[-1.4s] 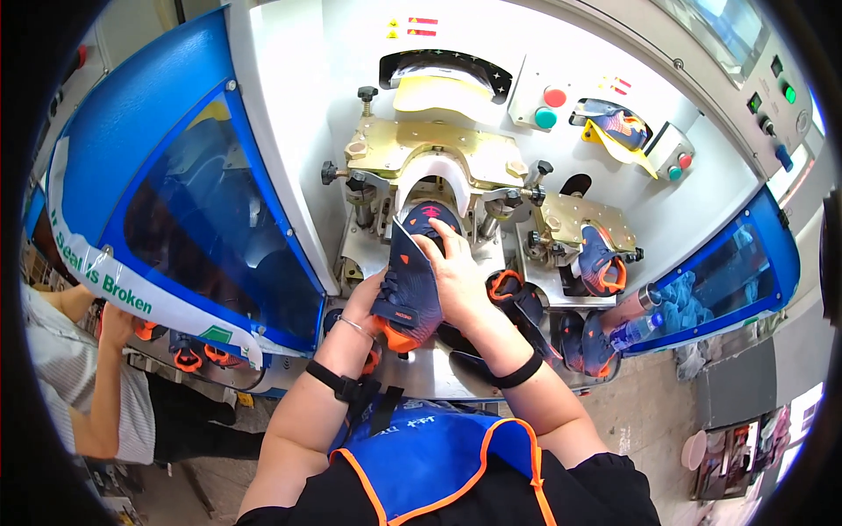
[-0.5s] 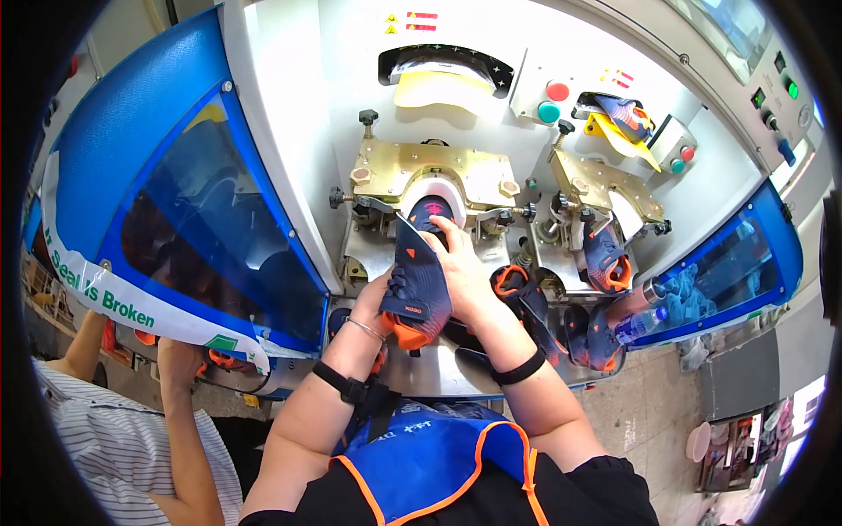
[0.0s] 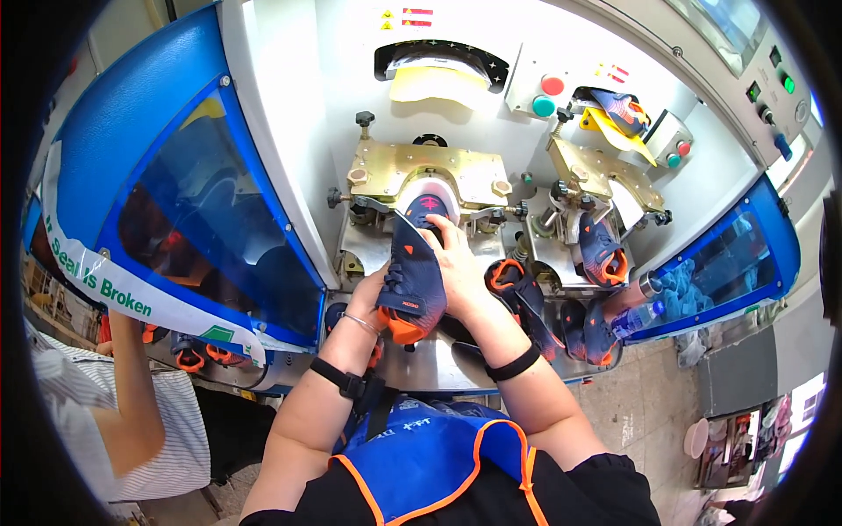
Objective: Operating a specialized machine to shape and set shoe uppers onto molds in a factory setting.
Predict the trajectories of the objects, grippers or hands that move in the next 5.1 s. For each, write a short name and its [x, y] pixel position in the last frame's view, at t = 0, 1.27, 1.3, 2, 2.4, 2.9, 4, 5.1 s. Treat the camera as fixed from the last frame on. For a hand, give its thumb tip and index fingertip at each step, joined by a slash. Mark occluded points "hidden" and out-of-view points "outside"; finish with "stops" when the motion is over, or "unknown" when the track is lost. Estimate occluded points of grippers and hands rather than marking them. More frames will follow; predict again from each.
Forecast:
navy and orange shoe upper: [428, 218] [426, 238] stops
navy and orange shoe upper: [412, 281] [443, 89] [443, 81] [449, 68] stops
navy and orange shoe upper: [601, 251] [601, 251] [601, 251] [601, 251] [602, 251] [573, 317] [344, 334] [362, 341]
navy and orange shoe upper: [618, 108] [618, 108] [618, 108] [618, 108] [618, 108] [618, 108] [618, 108] [591, 242]
left hand: [393, 257]/[409, 258] [354, 286]/[377, 294] [355, 290]/[378, 297] [386, 303]/[397, 313] [453, 318]/[462, 329] [561, 360]/[542, 330] [350, 373]/[342, 355] [597, 259]/[591, 266]
right hand: [425, 265]/[415, 235] [455, 104]/[468, 89] [451, 85]/[463, 72] [527, 165]/[538, 154] [605, 287]/[615, 280] [581, 377]/[586, 361] [656, 158]/[661, 149] [611, 271]/[616, 263]

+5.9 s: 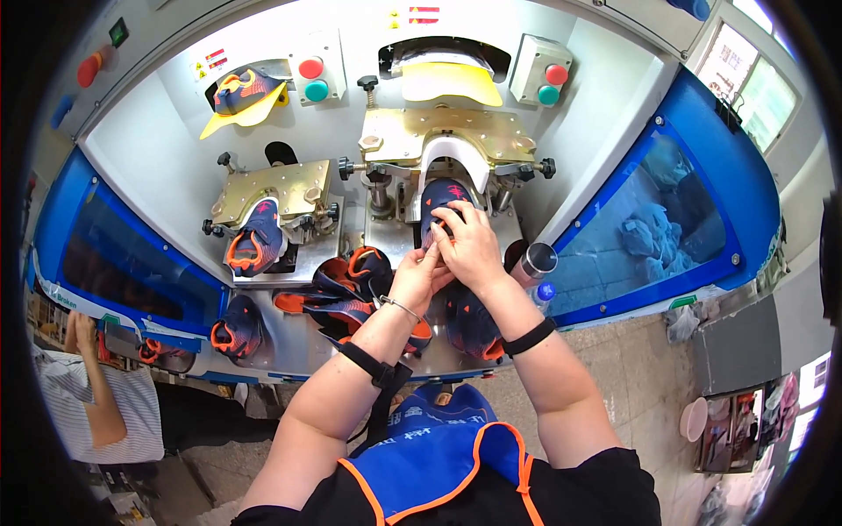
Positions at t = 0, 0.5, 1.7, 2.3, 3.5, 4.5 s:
navy and orange shoe upper: [446, 206] [446, 205] [447, 212] [447, 227] stops
navy and orange shoe upper: hidden hidden hidden [393, 305] [447, 59] [452, 59]
left hand: [432, 239]/[439, 247] [431, 240]/[438, 249] [436, 246]/[442, 261] [349, 331]/[356, 333] [298, 345]/[320, 344] [404, 400]/[406, 393]
right hand: [434, 228]/[438, 213] [436, 228]/[439, 215] [434, 238]/[437, 221] [402, 344]/[409, 331] [449, 58]/[464, 49] [350, 334]/[356, 346]

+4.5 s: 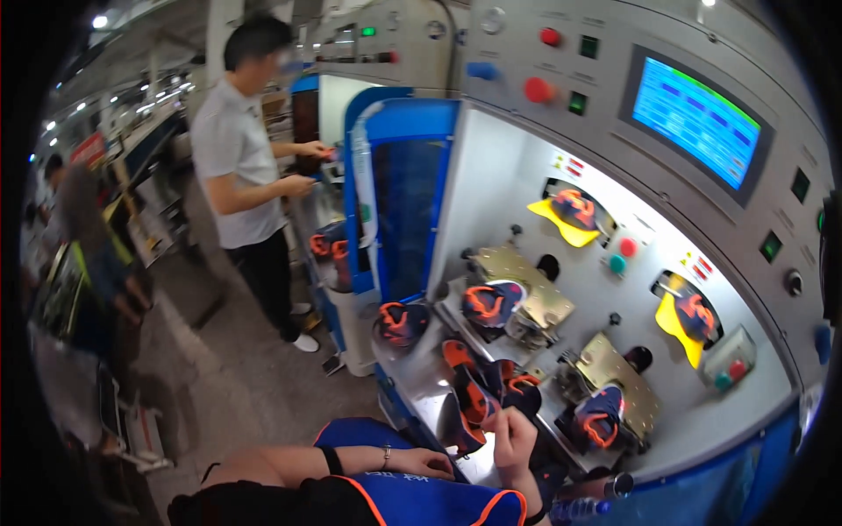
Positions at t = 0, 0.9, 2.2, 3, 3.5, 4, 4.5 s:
navy and orange shoe upper: [460, 423] [455, 415] [451, 424] [428, 357] [333, 287] [364, 318] [358, 328]
left hand: [449, 479]/[451, 478] [421, 427]/[424, 429] [378, 376]/[382, 380] [381, 334]/[412, 327] [353, 297]/[362, 314] [376, 314]/[384, 318] [370, 322]/[381, 331]
right hand: [499, 413]/[490, 422] [463, 404]/[472, 398] [461, 412]/[468, 407] [495, 332]/[503, 327] [585, 278]/[595, 276] [581, 207]/[590, 208] [497, 297]/[508, 313]

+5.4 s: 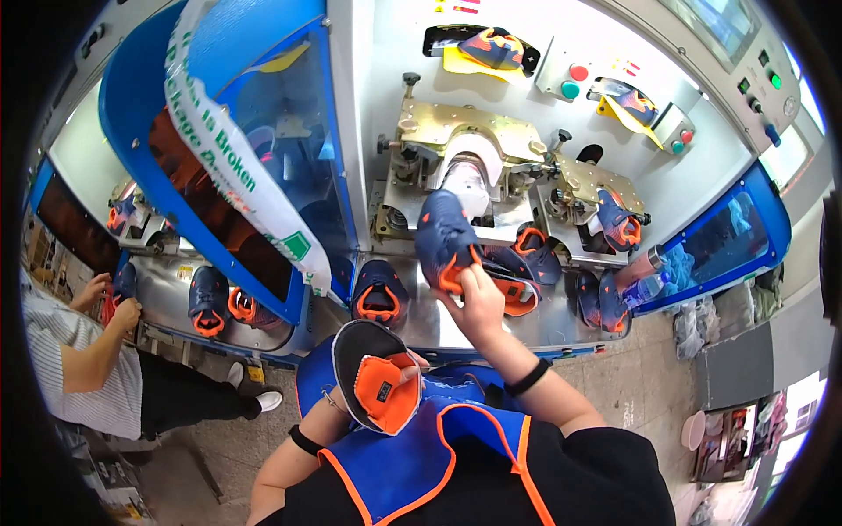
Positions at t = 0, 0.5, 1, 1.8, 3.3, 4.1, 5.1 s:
navy and orange shoe upper: [447, 241] [376, 287] stops
navy and orange shoe upper: [493, 49] [493, 49] [490, 49] [513, 287] [526, 52] [475, 198] [466, 175]
navy and orange shoe upper: [376, 376] [358, 381] [389, 402] [430, 377] [530, 377] [484, 311] [483, 250]
left hand: [417, 371]/[425, 365] [400, 375]/[408, 370] [418, 382]/[431, 370] [469, 361]/[472, 353] [483, 349]/[513, 347] [449, 250]/[465, 241] [438, 213]/[457, 215]
right hand: [439, 291]/[458, 280] [367, 324]/[374, 303] [507, 61]/[513, 57] [512, 335]/[538, 313] [584, 201]/[592, 194] [479, 239]/[487, 231] [459, 209]/[457, 193]

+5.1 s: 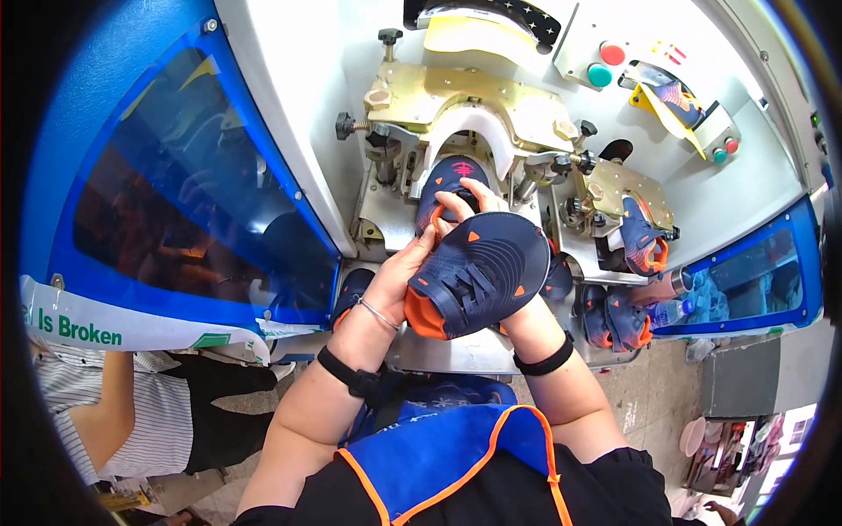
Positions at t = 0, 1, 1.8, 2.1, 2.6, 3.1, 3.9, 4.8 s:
navy and orange shoe upper: [454, 188] [457, 193] [455, 209] stops
navy and orange shoe upper: [476, 274] [467, 274] [436, 279] [511, 57] [482, 19] [498, 12] [470, 8] [477, 22]
left hand: [423, 227]/[448, 228] [421, 239]/[444, 240] [383, 305]/[414, 280] [363, 343]/[390, 336] [333, 347]/[353, 345] [359, 321]/[376, 324] [352, 319]/[369, 322] [345, 333]/[361, 336]
right hand: [443, 233]/[440, 212] [437, 239]/[442, 210] [474, 363]/[475, 348] [528, 132]/[560, 101] [473, 36]/[499, 18] [499, 37]/[520, 21] [486, 2]/outside [506, 16]/[519, 18]

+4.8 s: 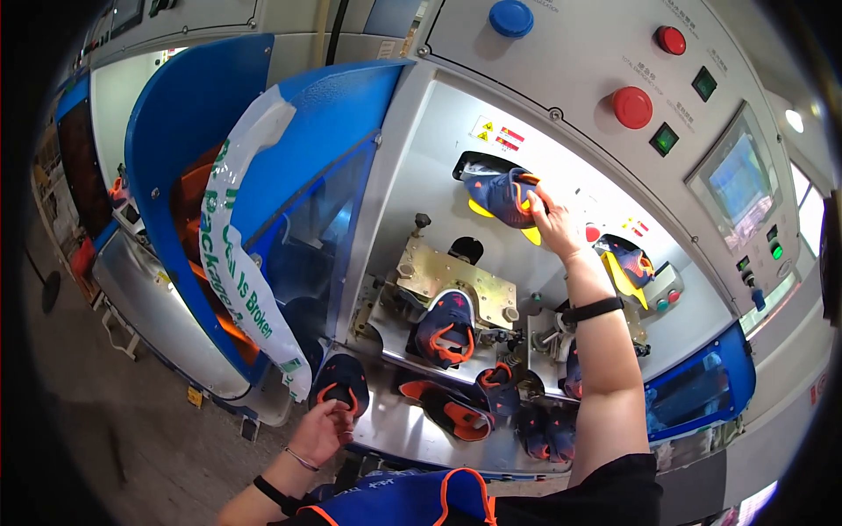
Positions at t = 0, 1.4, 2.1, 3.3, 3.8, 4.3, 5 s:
navy and orange shoe upper: [572, 368] [572, 368] [525, 418] [341, 380] stops
navy and orange shoe upper: [633, 264] [633, 264] [633, 264] [633, 264] [632, 270] [588, 387] [583, 360]
left hand: [330, 402]/[345, 408] [404, 413]/[414, 422] [520, 448]/[513, 414] [360, 421]/[359, 408] [427, 439]/[430, 425] [553, 437]/[546, 425] [568, 374]/[567, 380]
right hand: [529, 197]/[535, 198] [612, 379]/[615, 381] [525, 465]/[537, 453] [434, 458]/[437, 452] [643, 268]/[643, 267] [586, 415]/[591, 412] [581, 377]/[587, 359]

